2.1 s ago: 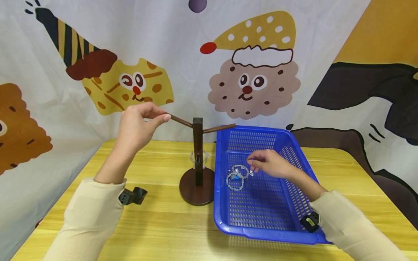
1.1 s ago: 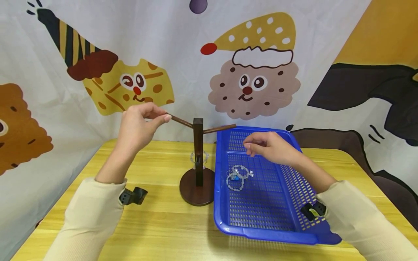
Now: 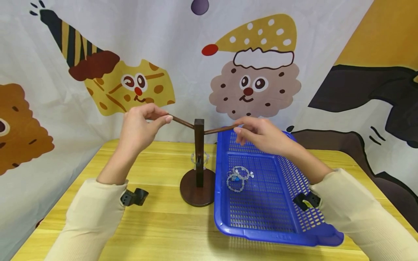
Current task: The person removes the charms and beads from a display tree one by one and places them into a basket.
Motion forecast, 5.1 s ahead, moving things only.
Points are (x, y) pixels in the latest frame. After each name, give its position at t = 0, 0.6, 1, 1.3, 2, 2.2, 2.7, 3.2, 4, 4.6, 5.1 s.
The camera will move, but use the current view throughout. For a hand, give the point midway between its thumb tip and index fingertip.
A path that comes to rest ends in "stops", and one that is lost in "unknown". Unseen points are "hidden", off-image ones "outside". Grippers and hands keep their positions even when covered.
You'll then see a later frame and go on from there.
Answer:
left hand: (170, 117) (171, 118) (176, 133) (184, 149) (201, 169) (202, 171) (200, 170) (192, 165) (181, 157) (177, 152) (175, 148)
right hand: (235, 130) (236, 131) (236, 131) (236, 131) (236, 132) (236, 132) (238, 133) (238, 141) (228, 154) (217, 159) (208, 162)

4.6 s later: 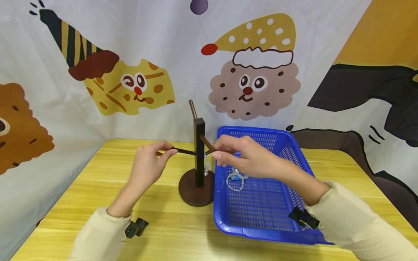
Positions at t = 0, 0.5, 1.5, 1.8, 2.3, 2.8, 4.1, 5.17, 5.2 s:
left hand: (176, 151) (175, 147) (174, 143) stops
right hand: (216, 158) (207, 161) (197, 161) (206, 157) (212, 163) (209, 174) (202, 178) (216, 175) (216, 175)

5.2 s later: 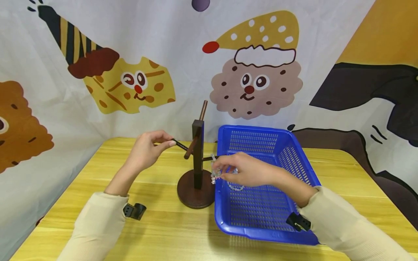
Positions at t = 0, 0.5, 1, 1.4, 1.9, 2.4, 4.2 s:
clear bead bracelet with pink charm: (216, 169) (219, 168) (227, 166) (231, 163) (238, 163) (248, 160) (258, 181)
right hand: (217, 175) (223, 175) (228, 173) (232, 170) (242, 166) (253, 161) unknown

